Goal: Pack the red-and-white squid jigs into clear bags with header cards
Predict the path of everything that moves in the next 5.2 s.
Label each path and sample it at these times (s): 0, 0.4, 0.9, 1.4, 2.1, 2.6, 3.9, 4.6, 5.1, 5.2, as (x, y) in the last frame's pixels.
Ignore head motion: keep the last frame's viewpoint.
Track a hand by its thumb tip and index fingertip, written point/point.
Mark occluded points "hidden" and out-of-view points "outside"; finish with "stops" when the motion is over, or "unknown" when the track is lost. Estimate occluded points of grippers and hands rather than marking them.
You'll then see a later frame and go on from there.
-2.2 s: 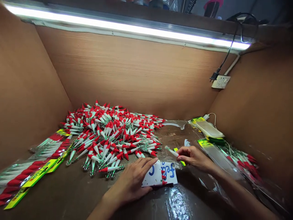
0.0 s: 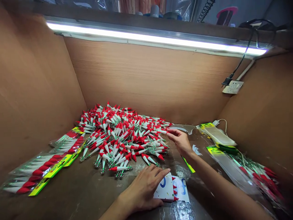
folded white card with blue lettering: (168, 188) (171, 187) (172, 178) (173, 177) (176, 187) (178, 188) (172, 191) (172, 191) (178, 202) (179, 200)
clear bag with yellow header card: (185, 165) (185, 165) (185, 165) (185, 165) (185, 165) (185, 165) (156, 165) (155, 183) (151, 195) (151, 196)
bunch of red-and-white squid jigs: (174, 189) (178, 188) (178, 179) (180, 178) (184, 188) (184, 189) (185, 201) (185, 201) (186, 194) (186, 193)
red-and-white squid jig: (163, 131) (187, 165) (185, 166) (181, 167) (180, 177) hidden hidden hidden hidden hidden
left hand: (161, 207)/(170, 172) (162, 203)/(170, 170) (160, 189)/(169, 167) (160, 187)/(172, 164) (167, 201)/(175, 182) (167, 199)/(175, 181) (160, 166)/(154, 164) (156, 161)/(156, 169) (160, 166)/(158, 176) (162, 171)/(158, 175)
right hand: (167, 133)/(166, 131) (192, 166)/(191, 166) (193, 166)/(192, 166) (190, 167)/(188, 168) (180, 175)/(180, 176) (223, 164)/(222, 165) (173, 175)/(169, 164) (168, 170)/(165, 165) outside/(168, 188) outside/(169, 184)

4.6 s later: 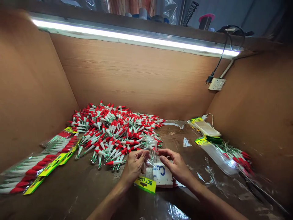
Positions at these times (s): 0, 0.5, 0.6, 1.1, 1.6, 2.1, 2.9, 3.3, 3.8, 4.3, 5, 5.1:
folded white card with blue lettering: (163, 175) (168, 184) (169, 182) (176, 173) (185, 172) (182, 174) (177, 178) (176, 180) (172, 181) (165, 183) (167, 177) (168, 177)
clear bag with yellow header card: (148, 171) (145, 181) (145, 182) (146, 183) (144, 192) (141, 197) (142, 201) (141, 203) (141, 200) (135, 184) (136, 180) (136, 178)
bunch of red-and-white squid jigs: (174, 182) (175, 177) (175, 176) (176, 172) (179, 170) (176, 175) (171, 179) (169, 182) (166, 185) (158, 188) (159, 182) (159, 181)
left hand: (149, 151)/(150, 160) (152, 156)/(151, 165) (154, 160)/(151, 165) (154, 168)/(148, 178) (155, 178)/(147, 185) (153, 184)/(147, 185) (158, 184)/(161, 165) (159, 179)/(161, 176) (163, 173)/(162, 174) (164, 170)/(163, 168) (172, 205)/(164, 161) (169, 202)/(160, 157)
right hand: (160, 158)/(158, 155) (176, 200)/(160, 174) (174, 201)/(161, 171) (176, 206)/(175, 197) (194, 183)/(187, 158) (195, 183)/(181, 160) (189, 187)/(175, 162) (187, 191)/(173, 163) (183, 191)/(168, 164) (176, 197)/(165, 185) (177, 192)/(166, 178) (177, 191)/(166, 173)

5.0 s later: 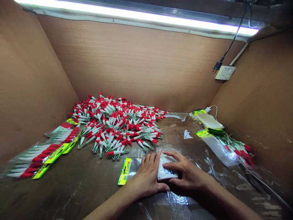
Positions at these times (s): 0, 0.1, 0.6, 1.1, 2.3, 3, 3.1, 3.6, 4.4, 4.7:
folded white card with blue lettering: (165, 168) (166, 168) (166, 170) (148, 141) (181, 126) (183, 136) stops
clear bag with yellow header card: (135, 169) (135, 167) (138, 166) (146, 158) (159, 183) (162, 166) (164, 161) (165, 161) (167, 169) (168, 171)
bunch of red-and-white squid jigs: (157, 172) (157, 171) (153, 164) (146, 154) (158, 176) (162, 160) (164, 157) (165, 158) (167, 165) (168, 166)
left hand: (169, 192)/(163, 152) (166, 190)/(159, 148) (166, 183)/(167, 157) (151, 151)/(155, 130) (149, 148)/(164, 143) (158, 150)/(162, 141) (163, 155)/(162, 149) (165, 156)/(163, 154) (166, 162)/(167, 161) (166, 163)/(166, 165)
right hand: (175, 182)/(164, 168) (175, 180)/(164, 164) (167, 182)/(160, 156) (185, 152)/(189, 130) (190, 118)/(188, 114) (163, 162)/(161, 161) (166, 158)/(163, 156) (167, 155)/(164, 155) (171, 151)/(167, 142) (171, 150)/(167, 143)

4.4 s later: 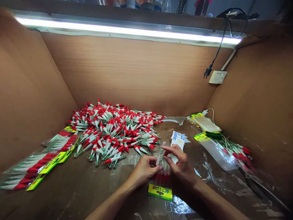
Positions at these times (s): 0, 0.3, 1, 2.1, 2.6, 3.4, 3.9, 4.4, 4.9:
clear bag with yellow header card: (163, 176) (164, 178) (160, 179) (159, 181) (158, 181) (157, 185) (158, 190) (156, 189) (156, 188)
bunch of red-and-white squid jigs: (163, 172) (164, 173) (161, 174) (161, 176) (162, 176) (160, 180) (161, 183) (159, 184) (158, 184)
left hand: (162, 168)/(163, 168) (162, 170)/(163, 172) (162, 164)/(158, 166) (162, 164)/(162, 164) (161, 162)/(160, 164) (162, 164)/(160, 158) (160, 167)/(160, 160) (160, 164)/(158, 157) (160, 163)/(158, 156)
right hand: (166, 157)/(162, 147) (167, 156)/(162, 148) (166, 159)/(161, 151) (168, 158)/(163, 155) (167, 157)/(165, 154) (165, 160)/(166, 162) (164, 160)/(167, 165) (164, 160)/(169, 169) (163, 160)/(163, 167)

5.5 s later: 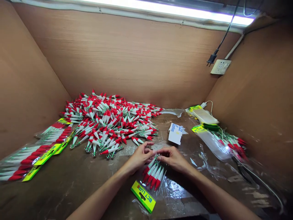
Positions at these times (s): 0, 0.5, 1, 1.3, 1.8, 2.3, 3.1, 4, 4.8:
clear bag with yellow header card: (152, 179) (156, 176) (155, 160) (158, 160) (156, 160) (156, 159) (153, 159) (154, 161) (154, 167)
bunch of red-and-white squid jigs: (154, 173) (158, 171) (156, 157) (158, 156) (156, 158) (156, 156) (153, 154) (154, 156) (154, 163)
left hand: (156, 151)/(154, 145) (158, 164)/(156, 145) (158, 153)/(154, 140) (158, 152)/(154, 152) (158, 153)/(154, 153) (158, 155)/(157, 151) (155, 151)/(156, 147) (159, 155)/(158, 154) (152, 143)/(153, 140)
right hand: (158, 158)/(153, 155) (161, 152)/(156, 147) (158, 153)/(156, 152) (161, 152)/(159, 151) (159, 155)/(159, 154) (161, 150)/(161, 152) (160, 148)/(158, 148) (161, 141)/(161, 143) (162, 141)/(159, 134)

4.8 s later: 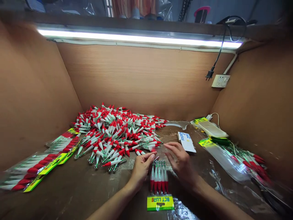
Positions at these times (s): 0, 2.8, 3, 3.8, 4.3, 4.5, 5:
clear bag with yellow header card: (159, 183) (158, 178) (158, 179) (160, 188) (164, 195) (165, 195) (164, 201)
bunch of red-and-white squid jigs: (159, 178) (158, 174) (158, 175) (160, 182) (163, 190) (164, 190) (163, 196)
left hand: (157, 155)/(158, 152) (153, 152)/(155, 150) (154, 152)/(156, 150) (157, 161)/(156, 165) (159, 174)/(161, 159) (160, 177)/(161, 155) (161, 181)/(162, 164)

